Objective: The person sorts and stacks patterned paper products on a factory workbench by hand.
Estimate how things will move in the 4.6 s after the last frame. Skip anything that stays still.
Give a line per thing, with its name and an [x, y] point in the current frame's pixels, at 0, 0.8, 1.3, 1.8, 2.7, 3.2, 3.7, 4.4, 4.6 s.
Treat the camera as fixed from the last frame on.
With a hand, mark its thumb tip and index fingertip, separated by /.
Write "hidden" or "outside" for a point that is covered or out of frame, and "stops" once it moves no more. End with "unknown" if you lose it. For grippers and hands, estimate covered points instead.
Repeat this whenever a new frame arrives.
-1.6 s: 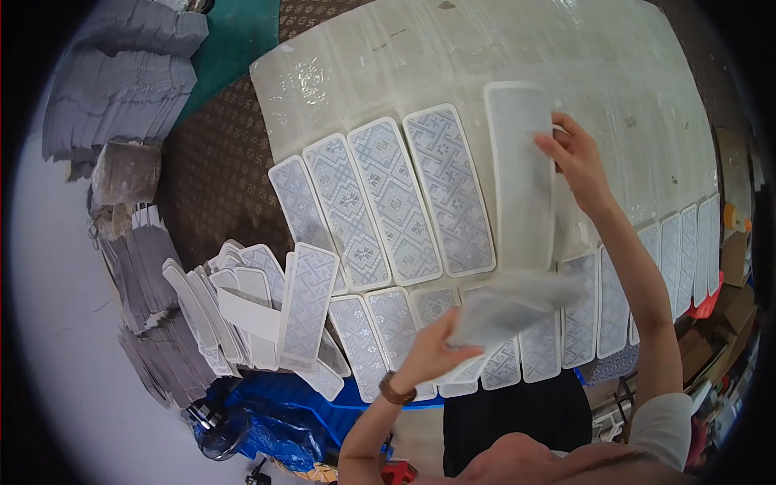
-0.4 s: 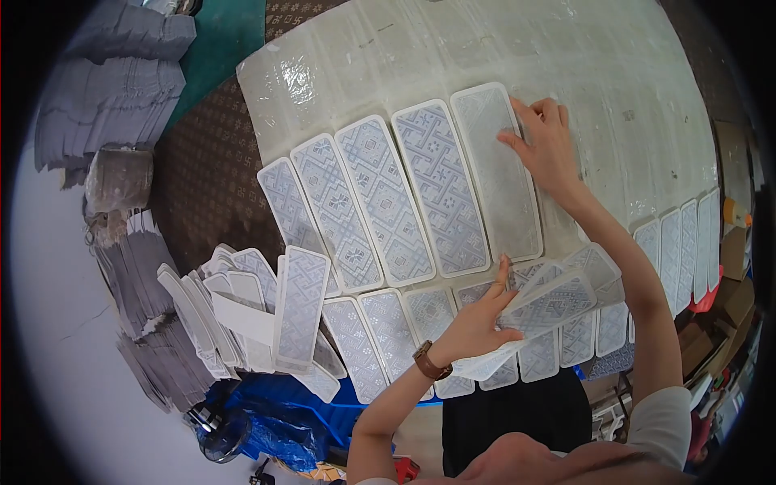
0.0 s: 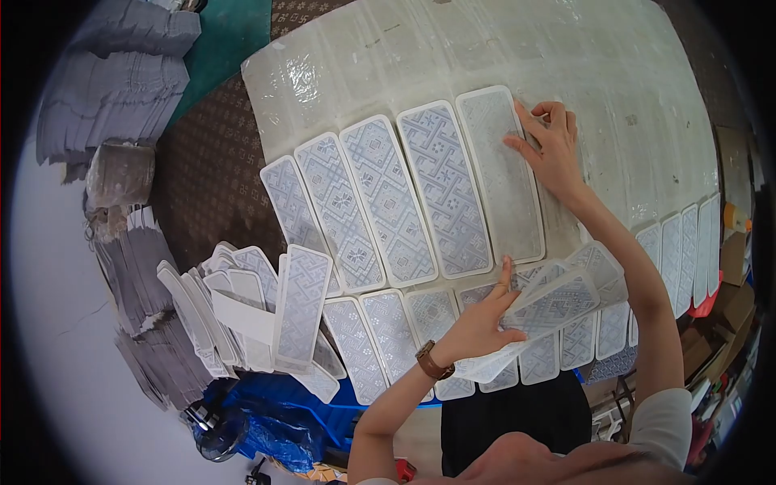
fanned bunch of patterned paper sheets: [546, 306] [547, 306] [458, 356] [367, 387] [562, 323] [628, 298] [618, 283] [610, 278] [608, 275]
blue lattice patterned sheet: [302, 307] [302, 307] [302, 307] [295, 331] [646, 187] [570, 168] [568, 171] [572, 168] [566, 166]
left hand: [519, 336]/[525, 291] [521, 336]/[521, 274] [438, 401]/[442, 352] [378, 412]/[374, 380] [572, 352]/[560, 318] [608, 344]/[595, 310] [602, 323]/[592, 280] [597, 319]/[587, 265] [591, 317]/[580, 266]
right hand: [512, 141]/[518, 106] [515, 143]/[520, 105] [399, 265]/[371, 237] [312, 303]/[293, 291] [652, 186]/[651, 181] [576, 156]/[565, 139] [568, 156]/[559, 140] [571, 159]/[563, 110] [561, 149]/[556, 114]

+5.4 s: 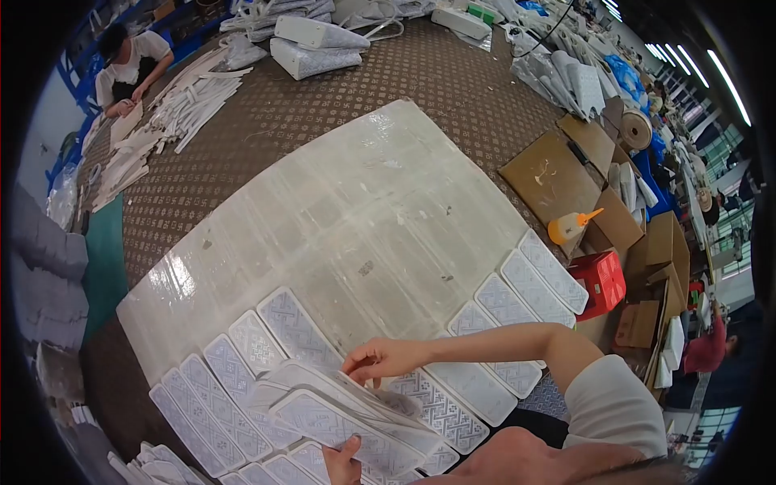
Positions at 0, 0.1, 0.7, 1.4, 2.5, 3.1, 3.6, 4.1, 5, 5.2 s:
fanned bunch of patterned paper sheets: [349, 424] [354, 422] [447, 403] [428, 393] [380, 403] [364, 396] [478, 408] [469, 380] [445, 359] [444, 361]
blue lattice patterned sheet: [390, 400] [394, 397] [333, 297] [324, 328] [330, 309] stops
blue lattice patterned sheet: hidden hidden hidden hidden hidden [389, 340] [386, 289] [378, 287] [374, 286] [372, 286]
left hand: [361, 437]/[342, 413] [370, 436]/[351, 414] [436, 441]/[422, 413] [424, 424]/[409, 393] [388, 420]/[378, 400] [377, 409]/[366, 391] [454, 439]/[452, 414] [449, 411]/[425, 358] [434, 394]/[415, 349] [433, 396]/[422, 357]
right hand: [356, 379]/[341, 382] [359, 383]/[344, 385] [348, 289]/[343, 281] [350, 315]/[343, 308] [351, 311]/[346, 304] [383, 328]/[389, 336] [376, 236]/[376, 239] [362, 237]/[362, 240] [361, 241]/[362, 238] [358, 242]/[358, 239]

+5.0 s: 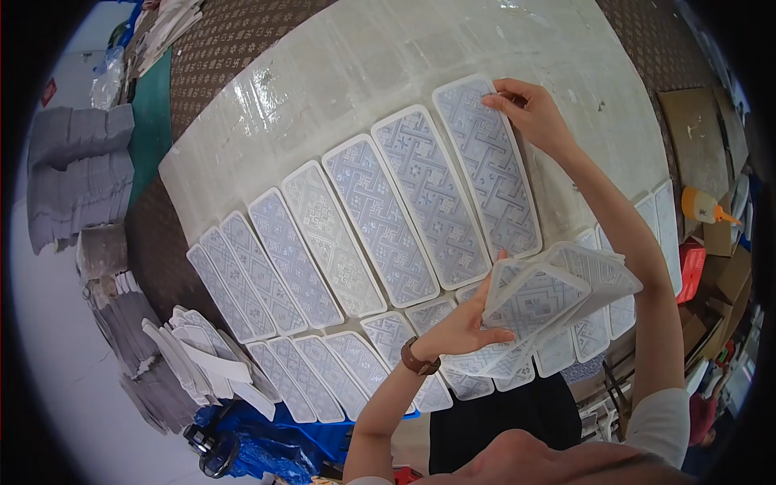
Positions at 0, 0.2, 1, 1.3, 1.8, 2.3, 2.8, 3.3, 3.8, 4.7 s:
fanned bunch of patterned paper sheets: [543, 301] [540, 301] [474, 274] [492, 262] [507, 259] [602, 321] [606, 303] [609, 284] [592, 259] [535, 236]
blue lattice patterned sheet: hidden hidden hidden [557, 238] [581, 213] [538, 143] [532, 148] [538, 147] [534, 145] [540, 151]
left hand: [513, 340]/[513, 269] [510, 340]/[517, 282] [481, 302]/[479, 263] [501, 282]/[492, 248] [511, 278]/[499, 244] [580, 348]/[583, 289] unknown
right hand: [487, 100]/[488, 96] [484, 100]/[483, 97] [528, 154]/[515, 167] [553, 205]/[555, 218] [583, 184]/[584, 185] [566, 102]/[565, 100] [552, 103]/[551, 100] [550, 105]/[549, 102] [549, 108]/[548, 92] [597, 183]/[591, 187]

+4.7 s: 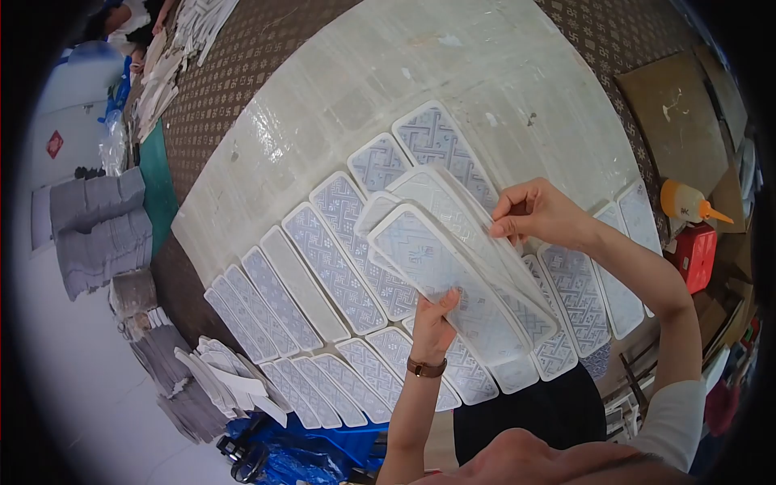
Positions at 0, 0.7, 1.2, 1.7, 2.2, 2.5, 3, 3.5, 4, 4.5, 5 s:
fanned bunch of patterned paper sheets: [451, 276] [469, 290] [431, 321] [546, 367] [594, 316] [596, 291] [584, 259] [577, 260] [513, 242] [542, 274] [623, 271]
pale cream patterned sheet: [507, 255] [559, 257] [464, 238] [519, 159] [511, 153] [509, 148] [514, 137] [514, 138] [597, 117] stops
pale cream patterned sheet: hidden hidden hidden hidden hidden hidden hidden hidden [604, 211] [571, 96] [567, 119]
left hand: [455, 291]/[446, 261] [475, 316]/[465, 278] [428, 344]/[417, 306] [509, 394]/[533, 357] [564, 353]/[577, 283] [570, 333]/[563, 253] [566, 305]/[541, 226] [558, 308]/[541, 243] [521, 269]/[507, 232] [534, 308]/[533, 263] [600, 306]/[606, 226]
right hand: [493, 226]/[492, 229] [516, 222]/[517, 225] [502, 231]/[505, 231] [537, 122]/[537, 122] [518, 122]/[519, 127] [514, 122]/[516, 127] [519, 122]/[520, 125] [519, 127]/[504, 107] [569, 193]/[555, 201] [589, 109]/[587, 111] [582, 124]/[580, 125]

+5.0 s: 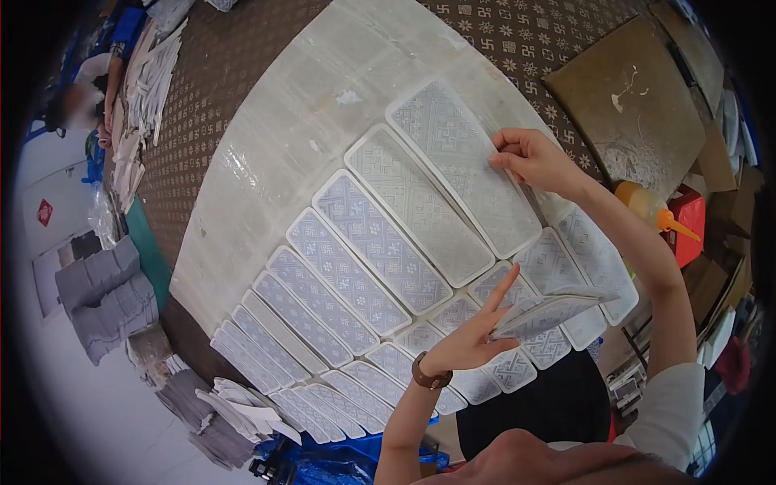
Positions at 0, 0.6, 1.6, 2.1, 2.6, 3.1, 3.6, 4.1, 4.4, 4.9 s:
fanned bunch of patterned paper sheets: [543, 315] [541, 290] [456, 268] [502, 297] [560, 308] [576, 302] [588, 281] [587, 269] [585, 268] [563, 303]
pale cream patterned sheet: [464, 167] [461, 163] [492, 159] stops
pale cream patterned sheet: hidden hidden [512, 229] [537, 125] [524, 124] [518, 127] [525, 122] [520, 123] stops
left hand: [518, 350]/[521, 272] [520, 329]/[527, 266] [468, 299]/[457, 264] [495, 321]/[494, 290] [534, 342]/[545, 310] [546, 331]/[565, 274] [557, 311]/[576, 276] [553, 300]/[572, 266] [556, 299]/[558, 229] [529, 341]/[546, 284]
right hand: [491, 160]/[491, 161] [490, 160]/[487, 160] [509, 208]/[500, 205] [553, 108]/[544, 105] [539, 103]/[528, 96] [533, 103]/[522, 93] [531, 100]/[520, 91] [527, 101]/[519, 89] [521, 112]/[501, 86] [556, 196]/[526, 170]

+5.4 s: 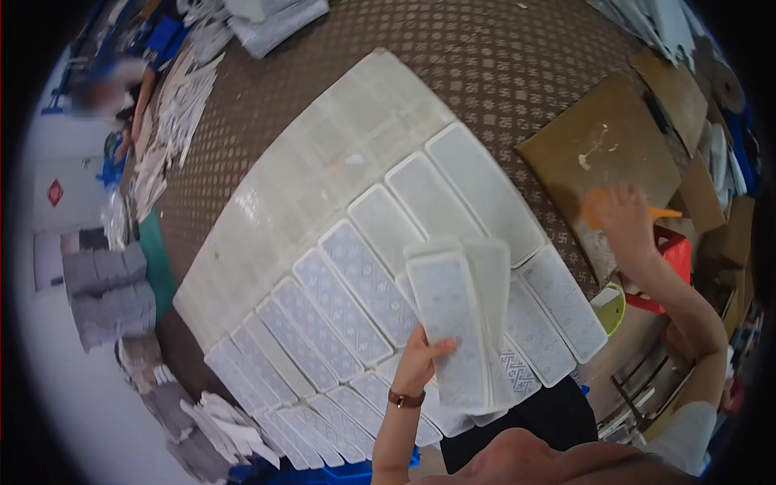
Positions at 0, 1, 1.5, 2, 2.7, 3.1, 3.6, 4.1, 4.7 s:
fanned bunch of patterned paper sheets: [455, 325] [254, 396] [197, 392] [196, 375] [197, 367] [199, 364] [198, 353] [197, 364] [201, 359]
pale cream patterned sheet: hidden [229, 331] [178, 324] [183, 325] [180, 336] [192, 320] [162, 325] stops
pale cream patterned sheet: hidden hidden hidden hidden hidden hidden [179, 339] [190, 317] [192, 316]
left hand: [455, 344]/[451, 316] [251, 401]/[250, 387] [195, 394]/[187, 385] [194, 375]/[188, 365] [192, 369]/[191, 355] [193, 367]/[193, 353] [194, 355]/[194, 346] [190, 365]/[188, 351] [196, 361]/[195, 347]
right hand: [609, 226]/[598, 197] [222, 313]/[226, 303] [170, 316]/[172, 312] [175, 314]/[177, 310] [180, 314]/[177, 304] [183, 308]/[180, 299] [180, 335]/[182, 333] [186, 311]/[189, 309] [188, 310]/[189, 305]

